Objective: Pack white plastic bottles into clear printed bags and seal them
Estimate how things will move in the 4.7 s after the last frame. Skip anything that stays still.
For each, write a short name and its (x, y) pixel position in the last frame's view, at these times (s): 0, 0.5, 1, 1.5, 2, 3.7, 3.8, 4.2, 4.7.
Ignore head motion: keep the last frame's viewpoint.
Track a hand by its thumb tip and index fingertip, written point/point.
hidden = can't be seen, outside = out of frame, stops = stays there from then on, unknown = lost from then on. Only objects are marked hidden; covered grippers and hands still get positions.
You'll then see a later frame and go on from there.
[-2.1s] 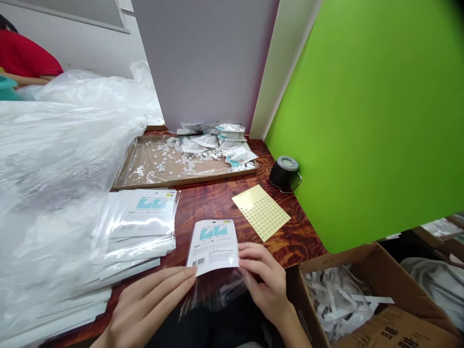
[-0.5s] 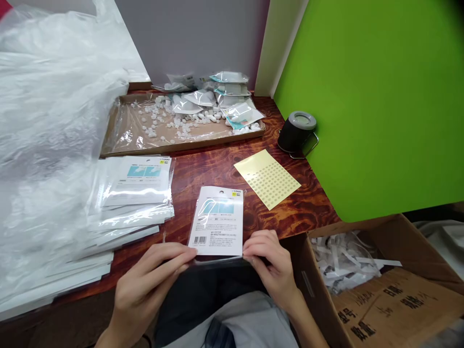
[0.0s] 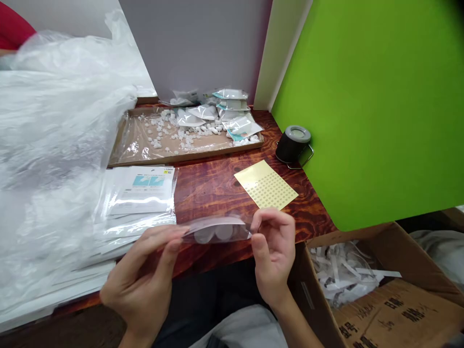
clear bag with printed card: (216, 232) (203, 255) (206, 255) (202, 210) (211, 229) (216, 253) (220, 239) (208, 245) (208, 263)
white plastic bottle: (224, 232) (220, 263) (222, 262) (215, 215) hidden (238, 257) (240, 243) (224, 251) (226, 268)
white plastic bottle: (204, 235) (198, 269) (202, 265) (197, 218) hidden (217, 261) (222, 249) (206, 255) (205, 274)
right hand: (256, 236)/(259, 220) (224, 220)/(232, 226) (236, 215)/(231, 220) (237, 189)/(235, 191) (241, 252)/(227, 251) (247, 202)/(243, 199) (250, 197)/(247, 198) (238, 199)/(233, 202) (234, 207)/(232, 212)

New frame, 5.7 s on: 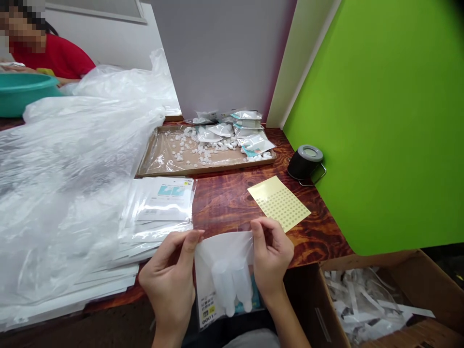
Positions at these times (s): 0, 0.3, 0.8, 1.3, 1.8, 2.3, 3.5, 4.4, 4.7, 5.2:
clear bag with printed card: (226, 274) (227, 268) (244, 269) (243, 273) (243, 267) (268, 295) outside outside outside outside
white plastic bottle: (242, 283) (243, 275) (255, 276) (253, 279) (252, 275) (266, 288) hidden hidden hidden hidden
white plastic bottle: (224, 286) (225, 278) (240, 276) (239, 280) (239, 276) (260, 314) hidden hidden hidden hidden
left hand: (196, 231)/(196, 235) (197, 227)/(197, 231) outside/(107, 311) (133, 320)/(149, 300) (149, 276)/(157, 279) unknown
right hand: (256, 224)/(251, 227) (255, 219)/(251, 223) (265, 219)/(267, 225) (260, 221)/(264, 225) (267, 219)/(270, 225) (274, 229)/(273, 237) (272, 257)/(264, 266) (228, 270)/(230, 288) (242, 275)/(243, 293) (248, 283)/(249, 310)

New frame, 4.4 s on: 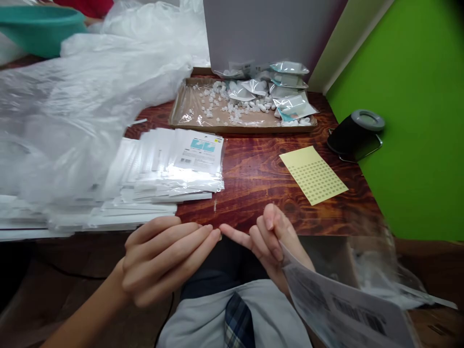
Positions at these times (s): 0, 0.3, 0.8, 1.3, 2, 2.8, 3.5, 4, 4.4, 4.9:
clear bag with printed card: (344, 300) (369, 318) (371, 335) (275, 307) (222, 279) (233, 295) (235, 309) (232, 286) (241, 247) (217, 238)
white plastic bottle: hidden hidden hidden hidden hidden hidden hidden hidden (250, 255) (238, 254)
white plastic bottle: hidden hidden hidden hidden hidden hidden hidden hidden (232, 254) (230, 242)
right hand: (279, 212)/(274, 231) (295, 219)/(291, 236) (294, 230)/(295, 253) (262, 242)/(258, 256) (251, 249)/(244, 256) (249, 288)/(244, 297) (256, 282)/(250, 286) (266, 265)/(264, 266) (289, 222)/(283, 233) (315, 284)/(279, 258)

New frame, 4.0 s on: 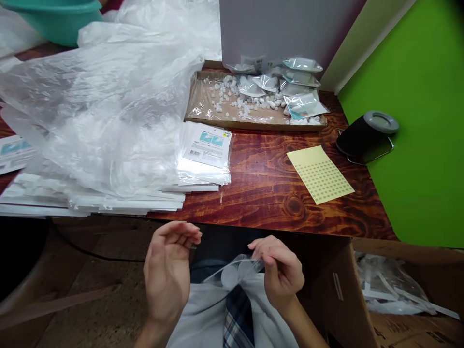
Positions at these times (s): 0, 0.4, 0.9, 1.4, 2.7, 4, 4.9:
clear bag with printed card: (236, 273) (245, 236) (222, 228) (248, 231) (249, 212) (257, 184) (265, 190)
white plastic bottle: hidden (254, 245) (242, 244) (231, 242) (244, 226) (302, 195) (281, 211)
white plastic bottle: hidden (236, 242) (235, 231) (234, 220) (246, 202) (254, 183) (257, 188)
left hand: (162, 238)/(182, 227) (156, 254)/(164, 226) (192, 203)/(195, 206) (221, 195)/(211, 194) (227, 185)/(216, 181) (241, 158)/(232, 158) (254, 185)/(255, 188)
right hand: (269, 256)/(267, 257) (293, 217)/(287, 227) (318, 273)/(284, 247) (258, 236)/(250, 211) (253, 233)/(250, 214) (318, 205)/(314, 195) (270, 224)/(276, 200)

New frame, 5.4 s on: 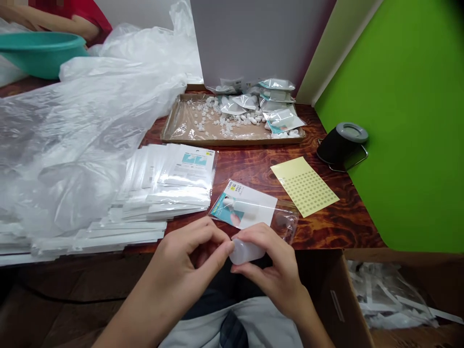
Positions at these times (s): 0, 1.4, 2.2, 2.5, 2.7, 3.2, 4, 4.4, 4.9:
white plastic bottle: (246, 251) (244, 249) (244, 249) (245, 253) (247, 257) (263, 259) (255, 265) (247, 270) (237, 272)
left hand: (229, 243)/(229, 258) (227, 248)/(231, 260) (229, 247)/(232, 257) (230, 257)/(234, 268) (229, 261)/(234, 263) (223, 264)/(234, 253) (221, 255)/(226, 260) (215, 253)/(219, 263) (227, 266)/(228, 283)
right hand: (231, 270)/(235, 243) (237, 259)/(236, 241) (239, 256)/(237, 241) (239, 262)/(241, 244) (238, 267)/(245, 246) (238, 255)/(238, 247) (232, 255)/(232, 266) (229, 259)/(229, 248) (230, 261)/(224, 248)

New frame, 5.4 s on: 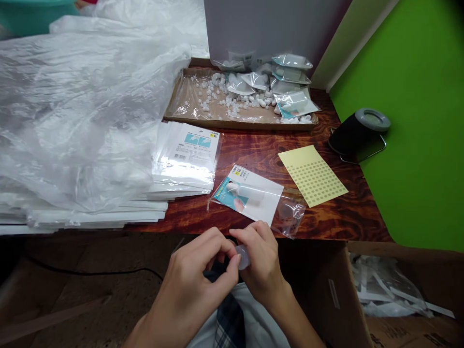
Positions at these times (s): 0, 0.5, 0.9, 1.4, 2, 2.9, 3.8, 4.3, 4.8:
white plastic bottle: (241, 257) (245, 265) (247, 269) (239, 264) (255, 258) (219, 269) (225, 275) (225, 274) (227, 278)
left hand: (229, 254)/(232, 267) (234, 264)/(231, 281) (237, 263)/(223, 268) (234, 256)/(221, 251) (225, 280)/(222, 244) (205, 286)/(226, 262) (210, 285)/(232, 269) (212, 282)/(232, 267) (213, 287)/(235, 272)
right hand: (238, 244)/(228, 236) (238, 255)/(228, 245) (237, 262)/(227, 252) (231, 247)/(228, 244) (229, 257)/(243, 243) (244, 266)/(241, 272) (245, 276)/(248, 284) (247, 276)/(249, 269) (244, 265)/(240, 273)

